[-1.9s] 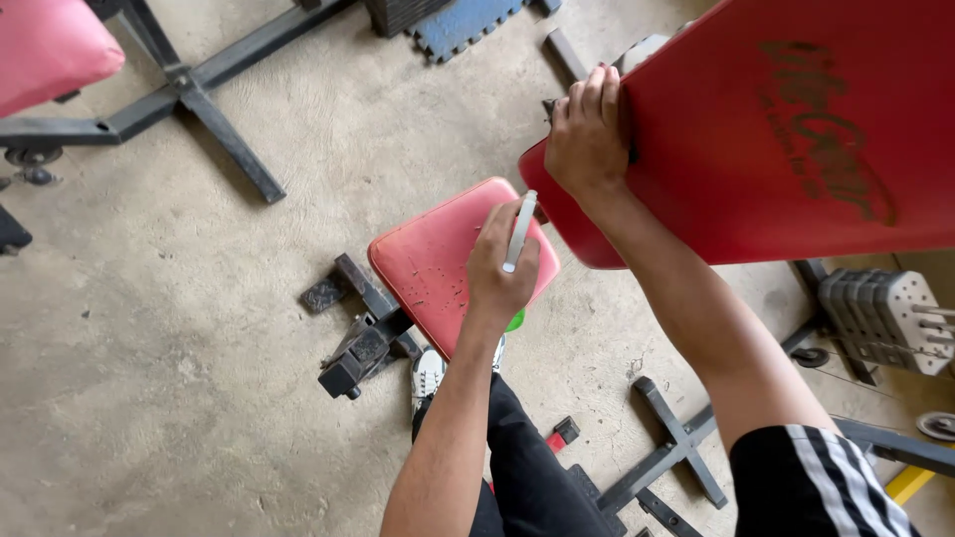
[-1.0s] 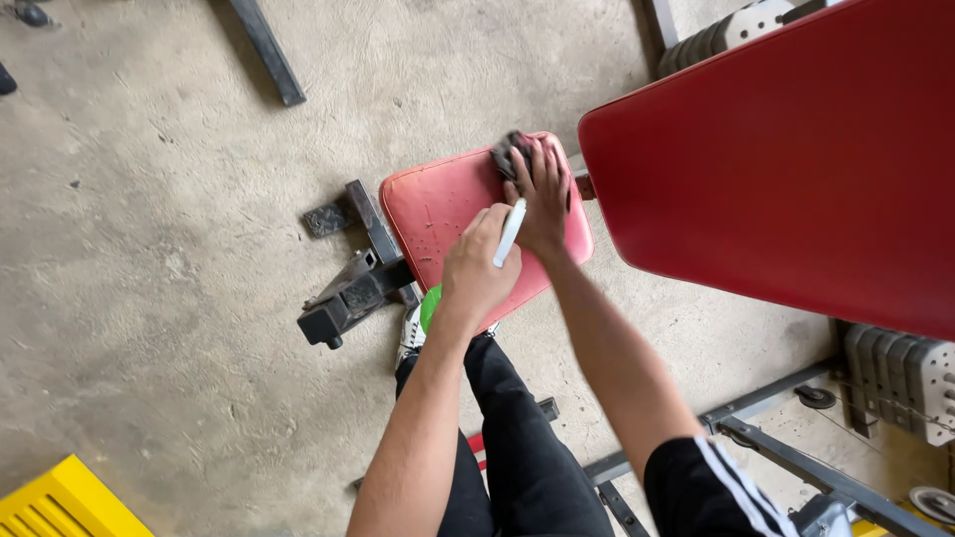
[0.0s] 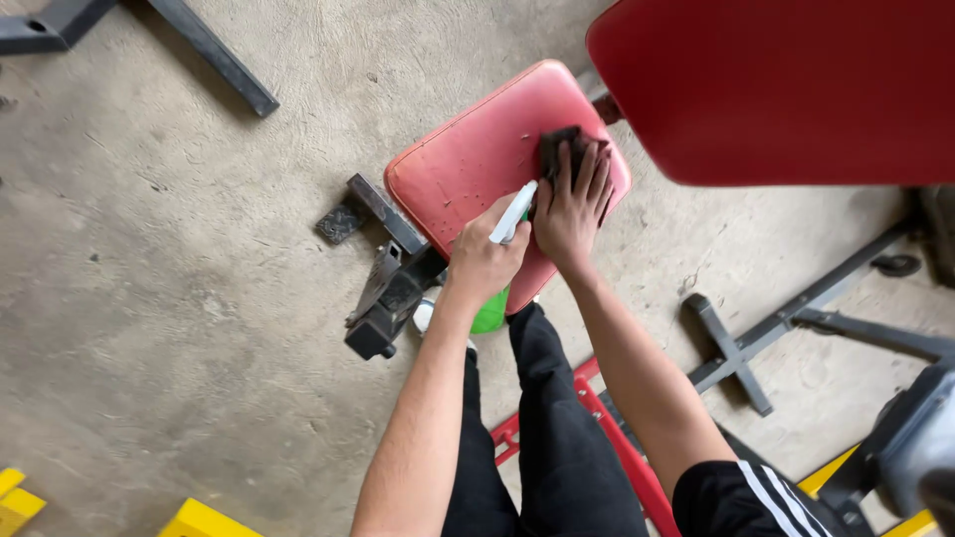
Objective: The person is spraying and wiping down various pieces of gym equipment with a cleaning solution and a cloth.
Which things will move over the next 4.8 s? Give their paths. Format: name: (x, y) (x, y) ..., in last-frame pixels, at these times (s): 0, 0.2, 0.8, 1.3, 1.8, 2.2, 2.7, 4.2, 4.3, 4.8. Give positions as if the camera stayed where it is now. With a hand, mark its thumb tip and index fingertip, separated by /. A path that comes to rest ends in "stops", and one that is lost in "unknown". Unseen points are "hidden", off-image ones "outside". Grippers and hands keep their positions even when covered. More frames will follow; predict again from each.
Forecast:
green spray bottle with white nozzle: (500, 245) (494, 256) (491, 296) (475, 295) (456, 308) (445, 316) (446, 305) (420, 363) (416, 371) (393, 383)
dark maroon and grey cleaning cloth: (569, 158) (543, 234) (544, 213) (576, 104) (510, 137) (439, 140) (494, 98) (426, 217) (398, 185) (421, 271)
left hand: (525, 224)/(524, 191) (517, 227)/(513, 201) (515, 269)/(512, 251) (490, 274)/(490, 242) (469, 284)/(466, 251) (451, 291)/(446, 250) (451, 283)/(441, 242) (425, 343)/(422, 306) (420, 348)/(417, 312) (398, 363)/(392, 324)
right hand: (545, 184)/(568, 145) (508, 268)/(520, 229) (526, 239)/(542, 206) (555, 125)/(568, 87) (510, 160)/(507, 120) (414, 151)/(418, 136) (452, 97)/(475, 104) (417, 242)/(391, 218) (397, 219)/(371, 193) (425, 307)/(420, 279)

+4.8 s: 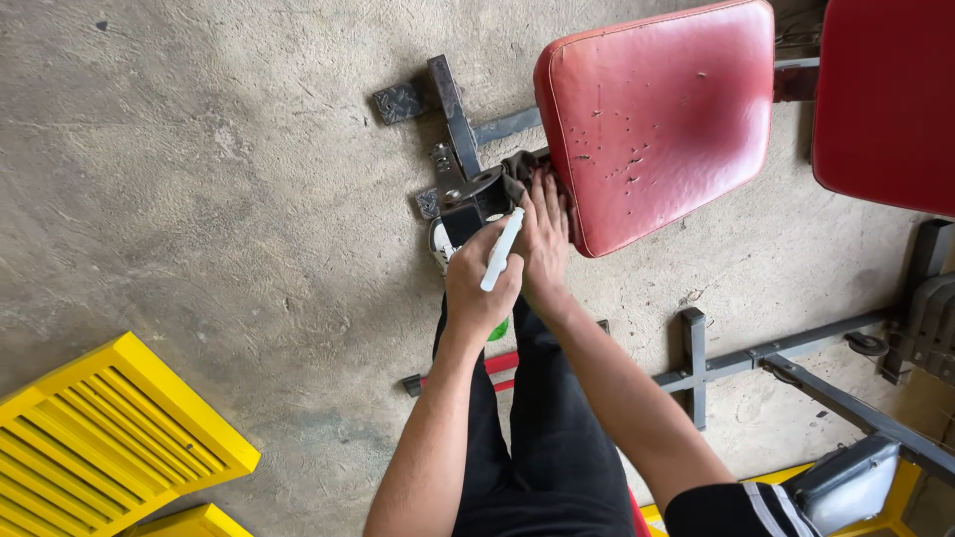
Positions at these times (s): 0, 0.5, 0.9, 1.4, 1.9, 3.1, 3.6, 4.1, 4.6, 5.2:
green spray bottle with white nozzle: (492, 276) (485, 283) (457, 290) (447, 290) (434, 284) (442, 343) (407, 366) (410, 340) (363, 348) (371, 404)
dark maroon and grey cleaning cloth: (528, 176) (527, 195) (522, 164) (488, 183) (514, 190) (468, 210) (461, 192) (461, 187) (453, 161) (443, 248)
left hand: (506, 257)/(514, 214) (501, 265)/(508, 228) (470, 268)/(471, 232) (463, 268)/(465, 233) (458, 262)/(468, 234) (453, 309)/(447, 282) (408, 342)/(394, 312) (414, 317)/(397, 283) (367, 324)/(349, 293) (376, 377)/(364, 343)
right hand: (515, 216)/(524, 184) (531, 227)/(536, 187) (485, 160)/(480, 160) (459, 171)/(459, 168) (511, 189)/(504, 172) (470, 234)/(470, 192) (421, 183)/(442, 188) (433, 242)/(431, 242) (447, 212)/(426, 190) (489, 290)/(427, 274)

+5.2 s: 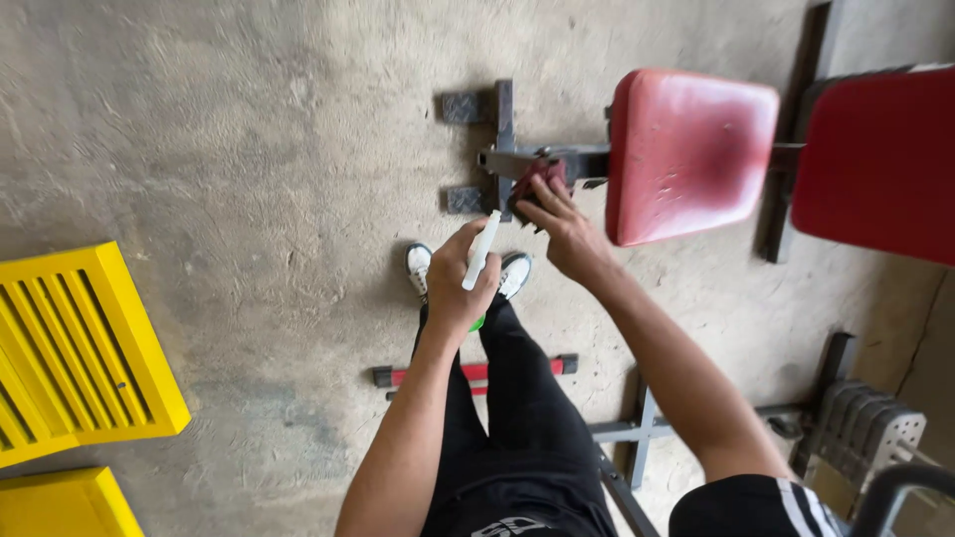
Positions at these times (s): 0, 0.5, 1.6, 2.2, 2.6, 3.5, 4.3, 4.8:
green spray bottle with white nozzle: (473, 273) (552, 310) outside outside outside outside outside outside
dark maroon and grey cleaning cloth: (540, 185) (648, 283) (625, 93) outside outside outside outside outside
left hand: (486, 251)/(487, 219) (577, 287)/(581, 237) outside outside outside outside outside outside
right hand: (563, 230)/(522, 202) (659, 291)/(672, 231) (650, 70)/(650, 57) outside outside outside outside outside

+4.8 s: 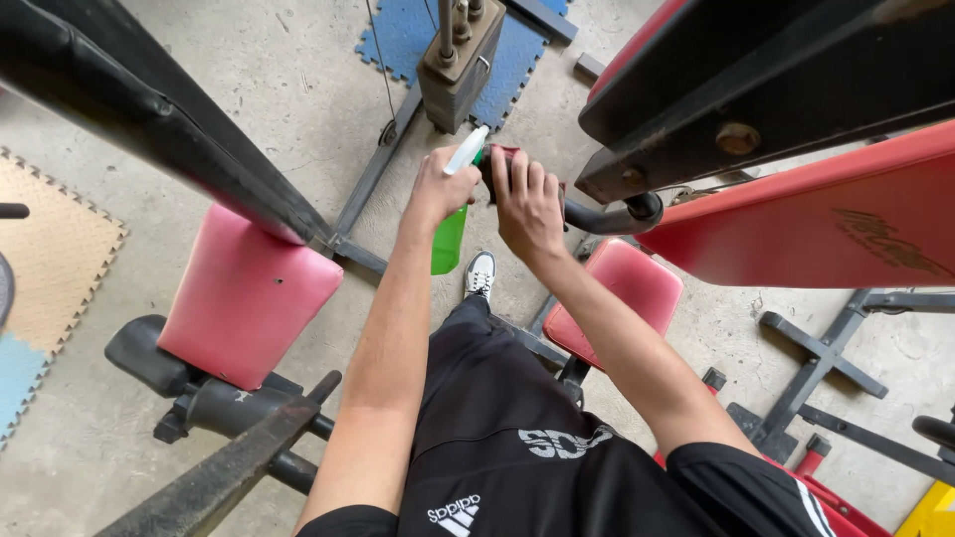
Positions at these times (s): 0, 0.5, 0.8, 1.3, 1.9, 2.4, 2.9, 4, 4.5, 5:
green spray bottle with white nozzle: (451, 204) (459, 200) (470, 206) (468, 211) (511, 223) (536, 245) (525, 236) (574, 264) (582, 243) (552, 227)
dark maroon and grey cleaning cloth: (515, 169) (510, 162) (556, 202) (530, 181) (652, 258) (619, 236) (638, 220) outside (805, 161) (738, 180)
left hand: (470, 171)/(474, 169) (476, 174)/(480, 134) (489, 177)/(495, 138) (486, 177)/(493, 138) (539, 197)/(560, 183) (562, 237)/(580, 225) (565, 244)/(599, 229) (620, 258)/(681, 228) (639, 255)/(686, 219) (593, 221)/(641, 192)
right hand: (503, 190)/(507, 152) (499, 181)/(517, 166) (542, 203)/(550, 170) (527, 191)/(531, 172) (635, 253)/(655, 231) (673, 168)/(628, 176) (690, 193)/(639, 183) (801, 137)/(843, 138) (690, 187)/(687, 173) (660, 204)/(652, 191)

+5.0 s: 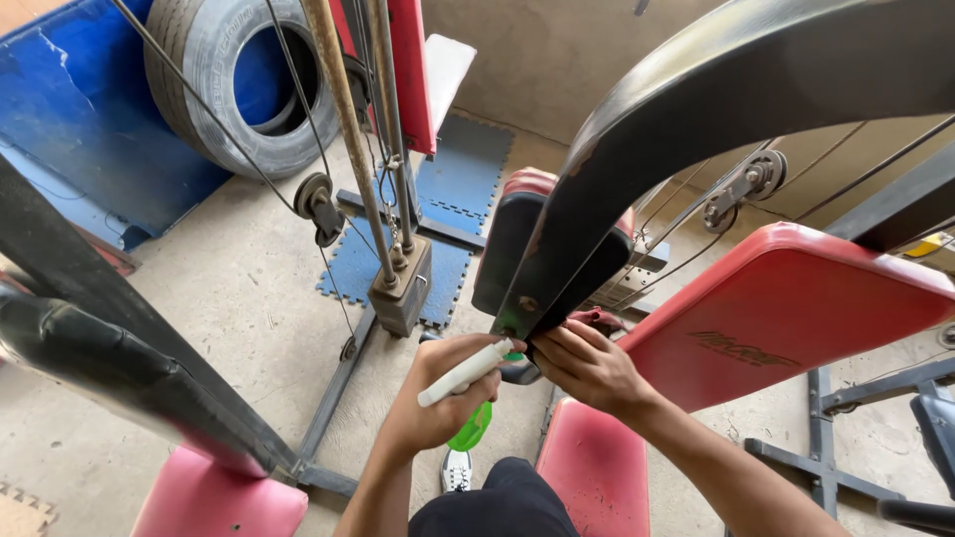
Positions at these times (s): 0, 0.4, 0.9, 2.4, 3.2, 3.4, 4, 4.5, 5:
green spray bottle with white nozzle: (466, 388) (418, 379) (390, 372) (518, 403) (580, 379) (568, 368) (566, 392) (568, 454) outside
dark maroon and grey cleaning cloth: (589, 328) (517, 317) (510, 288) (607, 300) (580, 302) (594, 256) (607, 208) (577, 318) (613, 531)
left hand: (493, 377)/(518, 350) (445, 351)/(455, 330) (407, 342)/(420, 317) (559, 375)/(568, 329) (620, 347)/(609, 294) (606, 332)/(596, 296) (594, 341)/(582, 312) (593, 399)/(585, 373) outside
right hand: (548, 355)/(537, 348) (474, 369)/(448, 352) (472, 327)/(468, 273) (640, 223)/(564, 210) (567, 239)/(533, 220) (592, 234)/(537, 201) (632, 236)/(593, 193) (583, 312)/(576, 299) (624, 501)/(618, 489)

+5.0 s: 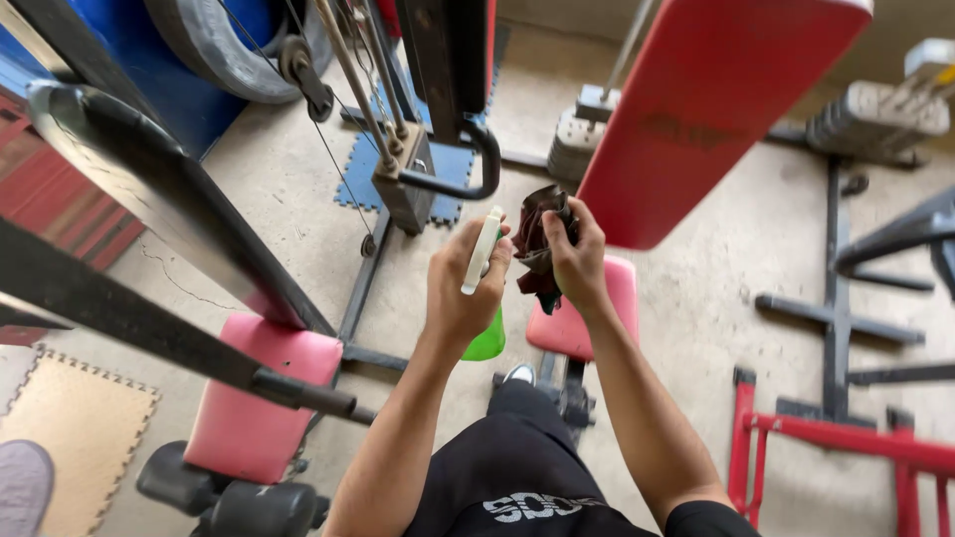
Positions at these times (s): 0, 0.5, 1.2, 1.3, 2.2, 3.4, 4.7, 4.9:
green spray bottle with white nozzle: (480, 285) (491, 464) outside outside outside outside outside outside
dark maroon and grey cleaning cloth: (542, 243) (608, 412) outside outside outside outside outside outside
left hand: (503, 239)/(503, 218) (518, 423)/(523, 397) outside outside outside outside outside outside
right hand: (547, 214)/(544, 210) (605, 407)/(635, 372) outside outside outside outside outside outside

